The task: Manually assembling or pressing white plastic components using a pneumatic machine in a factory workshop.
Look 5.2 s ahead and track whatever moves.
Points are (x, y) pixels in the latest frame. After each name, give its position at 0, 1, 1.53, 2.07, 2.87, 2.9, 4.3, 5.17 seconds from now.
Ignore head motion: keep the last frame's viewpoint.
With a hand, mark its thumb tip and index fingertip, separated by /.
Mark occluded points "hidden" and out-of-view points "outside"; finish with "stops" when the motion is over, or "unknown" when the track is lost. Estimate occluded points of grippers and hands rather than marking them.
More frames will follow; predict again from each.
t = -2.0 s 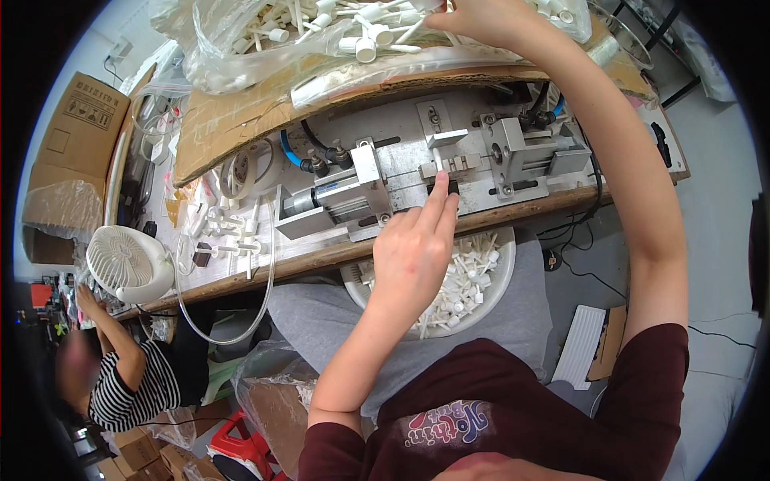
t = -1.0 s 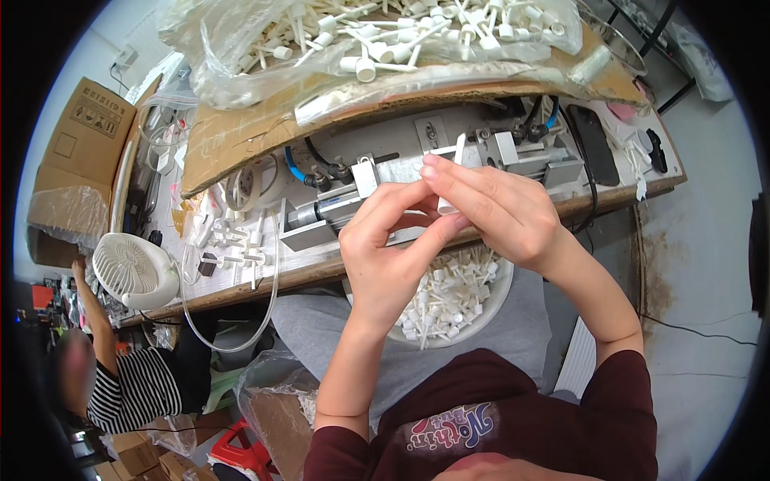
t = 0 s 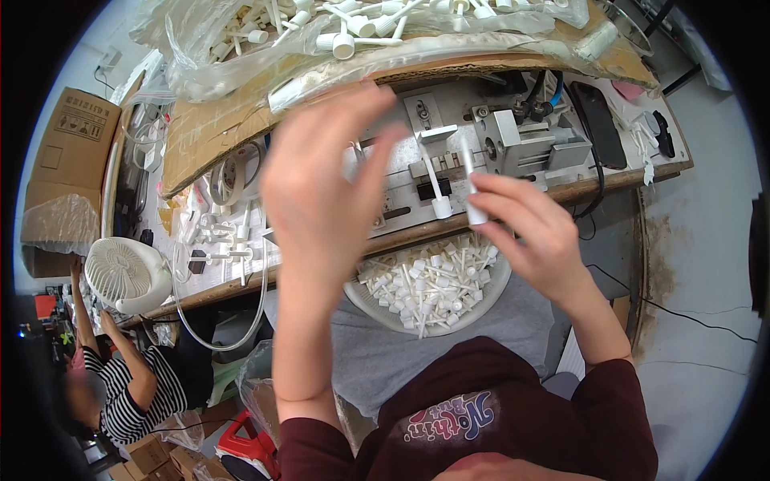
white plastic stem with cap: (472, 183) (435, 203) hidden hidden hidden hidden hidden hidden
white plastic stem with cap: hidden (405, 158) (429, 159) (433, 187) hidden hidden hidden hidden
white plastic stem with cap: hidden hidden hidden (498, 79) (429, 170) (429, 170) hidden hidden
white plastic stem with cap: hidden hidden hidden (545, 63) (535, 176) (533, 177) (433, 187) hidden
white plastic stem with cap: hidden hidden hidden hidden hidden hidden (326, 116) (429, 156)
left hand: (388, 132)/(383, 94) (420, 205)/(409, 175) (440, 221)/(438, 200) (443, 230)/(425, 189) (442, 227)/(442, 207) (442, 225)/(443, 205) (341, 127)/(326, 118) (441, 218)/(442, 197)
right hand: (484, 223)/(480, 199) (396, 12)/(385, 2) outside (493, 61)/(483, 71) (536, 170)/(492, 164) (549, 168)/(496, 161) (413, 136)/(422, 107) (387, 20)/(399, 6)

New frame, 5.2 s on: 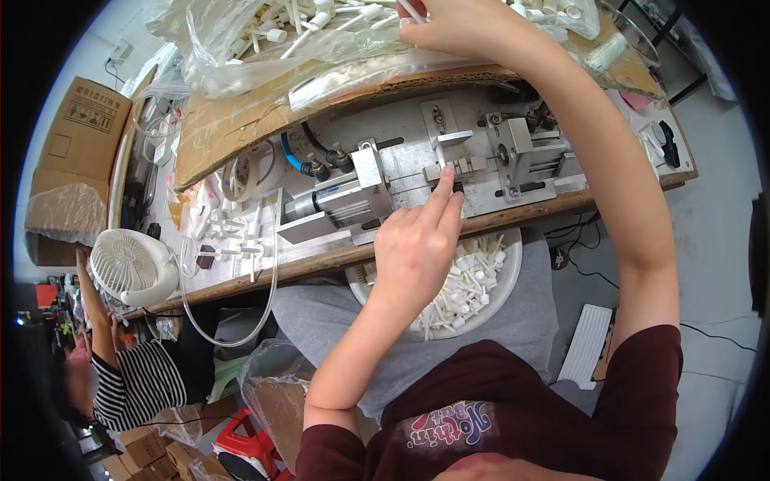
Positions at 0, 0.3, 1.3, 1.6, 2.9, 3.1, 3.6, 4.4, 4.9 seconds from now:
white plastic stem with cap: hidden hidden hidden hidden hidden (444, 65) (442, 182) hidden hidden
white plastic stem with cap: hidden hidden hidden hidden hidden hidden hidden (461, 156) (466, 209)
left hand: (452, 221)/(454, 200) (454, 221)/(454, 198) (452, 226)/(459, 200) (454, 221)/(458, 198) (453, 221)/(453, 198) (456, 223)/(453, 199) (401, 4)/outside (462, 201)/(479, 156) (443, 256)/(458, 233)
right hand: (405, 26)/(416, 12) (420, 26)/(426, 10) (540, 163)/(507, 159) (535, 175)/(512, 169) (415, 39)/(454, 40) (441, 71)/(446, 51) (467, 231)/(457, 211) (495, 160)/(472, 145) (468, 177)/(452, 178)

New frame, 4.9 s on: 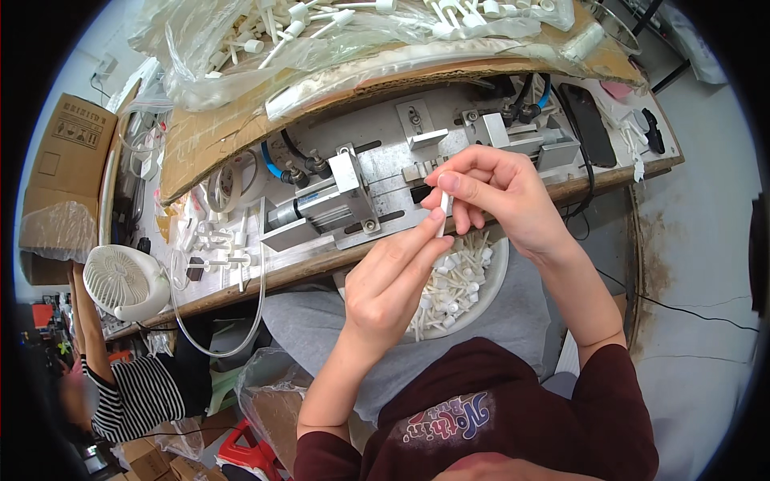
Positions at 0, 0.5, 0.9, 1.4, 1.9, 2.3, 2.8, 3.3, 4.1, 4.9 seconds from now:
white plastic stem with cap: (445, 207) (426, 192) (419, 167) (423, 177) (423, 187) (423, 187) hidden hidden hidden hidden
white plastic stem with cap: hidden hidden hidden hidden (434, 271) (436, 257) (421, 173) (431, 190) hidden hidden
white plastic stem with cap: hidden hidden hidden (436, 22) (448, 228) (483, 181) (514, 162) (472, 253) (421, 173) hidden
white plastic stem with cap: hidden hidden hidden hidden (472, 259) (500, 232) (520, 209) (498, 283) (510, 195) (424, 183)
white plastic stem with cap: hidden hidden hidden hidden hidden hidden hidden hidden (523, 165) (501, 186)
left hand: (426, 255)/(438, 232) (435, 231)/(435, 206) (429, 220)/(430, 197) (431, 223)/(424, 194) (427, 258)/(431, 206) (429, 300)/(429, 259) (436, 222)/(434, 199) (454, 253)/(468, 223) (432, 222)/(434, 198) (438, 232)/(436, 207)
right hand: (445, 175)/(430, 178) (424, 29)/(443, 19) (412, 25)/(415, 18) (471, 56)/(453, 36) (490, 280)/(465, 257) (515, 248)/(496, 224) (536, 227)/(518, 199) (516, 295)/(494, 273) (519, 216)/(509, 179) (492, 226)/(485, 179)

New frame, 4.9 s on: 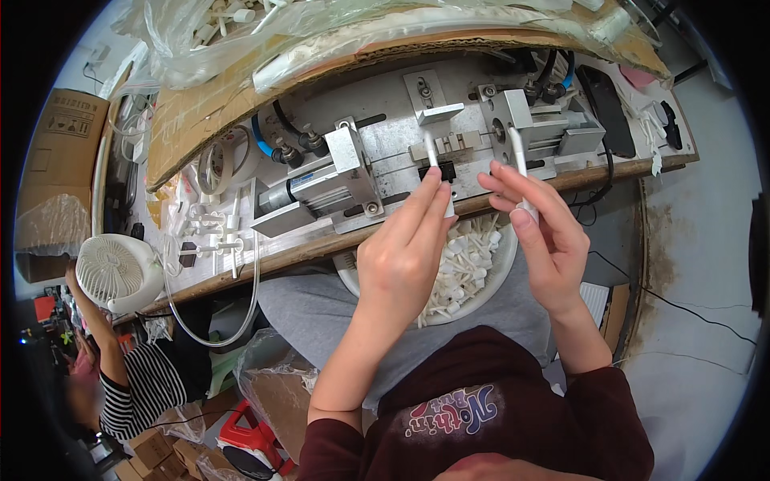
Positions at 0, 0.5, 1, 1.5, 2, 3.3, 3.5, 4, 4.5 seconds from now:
white plastic stem with cap: (522, 172) (552, 183) (431, 155) (434, 162) hidden hidden hidden hidden hidden
white plastic stem with cap: hidden hidden hidden outside (318, 82) (436, 190) (436, 167) (430, 144) (438, 174)
left hand: (448, 218)/(448, 190) (454, 208)/(445, 175) (317, 13)/outside outside (354, 138)/(341, 78) (454, 234)/(453, 199) (450, 218)/(449, 191) (446, 204)/(446, 180) (432, 68)/(417, 38)
right hand: (510, 216)/(504, 163) (516, 230)/(536, 167) (453, 211)/(446, 188) (440, 187)/(450, 163) outside outside outside outside (488, 211)/(483, 183)

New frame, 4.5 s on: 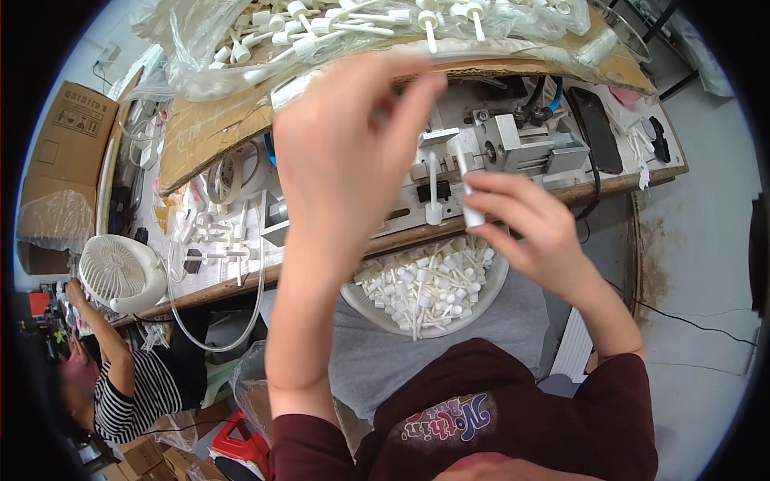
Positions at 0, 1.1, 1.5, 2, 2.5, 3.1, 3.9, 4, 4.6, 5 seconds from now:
white plastic stem with cap: hidden hidden hidden (471, 163) (476, 205) (443, 214) (431, 183) (431, 183) hidden hidden
white plastic stem with cap: hidden hidden hidden hidden hidden hidden (495, 232) (491, 235) (429, 176) (428, 170)
white plastic stem with cap: hidden hidden hidden hidden hidden hidden (532, 216) (527, 217) (525, 201) (515, 203)
white plastic stem with cap: hidden hidden hidden hidden hidden hidden hidden hidden (478, 209) (516, 239)
left hand: (430, 97)/(417, 70) (433, 219)/(438, 191) (436, 221)/(438, 200) (452, 231)/(436, 197) (459, 244)/(455, 211) (459, 253)/(456, 216) (452, 240)/(454, 205) (460, 250)/(463, 213) (441, 232)/(437, 206) (450, 232)/(448, 204)
right hand: (479, 226)/(474, 200) (460, 15)/outside (466, 21)/(450, 8) (471, 183)/(447, 146) (478, 199)/(476, 173) (470, 189)/(475, 174) (498, 207)/(505, 211) (495, 208)/(502, 213) (516, 191)/(505, 184) (503, 204)/(500, 209)

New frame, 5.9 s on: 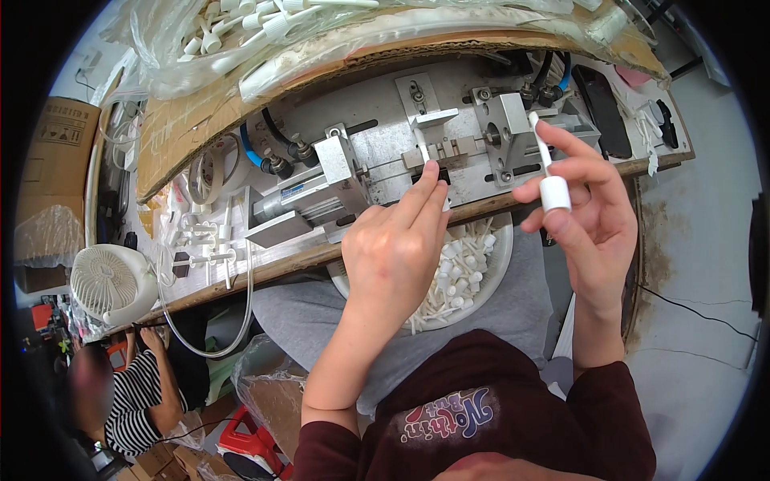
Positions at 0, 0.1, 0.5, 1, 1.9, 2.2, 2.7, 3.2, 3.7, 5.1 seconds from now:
white plastic stem with cap: (426, 155) (426, 159) (430, 208) hidden hidden hidden hidden hidden hidden hidden
white plastic stem with cap: (549, 170) (527, 178) (434, 173) (426, 155) hidden hidden hidden hidden hidden hidden
white plastic stem with cap: hidden hidden hidden hidden (242, 66) (403, 180) (426, 154) (432, 174) hidden hidden
bunch of white plastic stems: hidden hidden hidden hidden outside outside (480, 50) (497, 143) (557, 154) (552, 179)
white plastic stem with cap: hidden hidden hidden hidden hidden hidden hidden (467, 217) (425, 156) hidden
left hand: (443, 216)/(441, 188) (442, 216)/(439, 184) (258, 58)/(248, 31) (248, 33)/(236, 23) (269, 115)/(253, 73) (409, 230)/(410, 194) (441, 214)/(439, 186) (467, 261)/(459, 215) (441, 215)/(441, 190) (446, 226)/(447, 195)
right hand: (543, 214)/(547, 156) (523, 224)/(531, 173) (464, 221)/(453, 202) (449, 215)/(449, 201) (355, 8)/outside outside (488, 57)/(470, 31) (494, 184)/(488, 161) (549, 160)/(558, 139) (570, 150)/(545, 155)

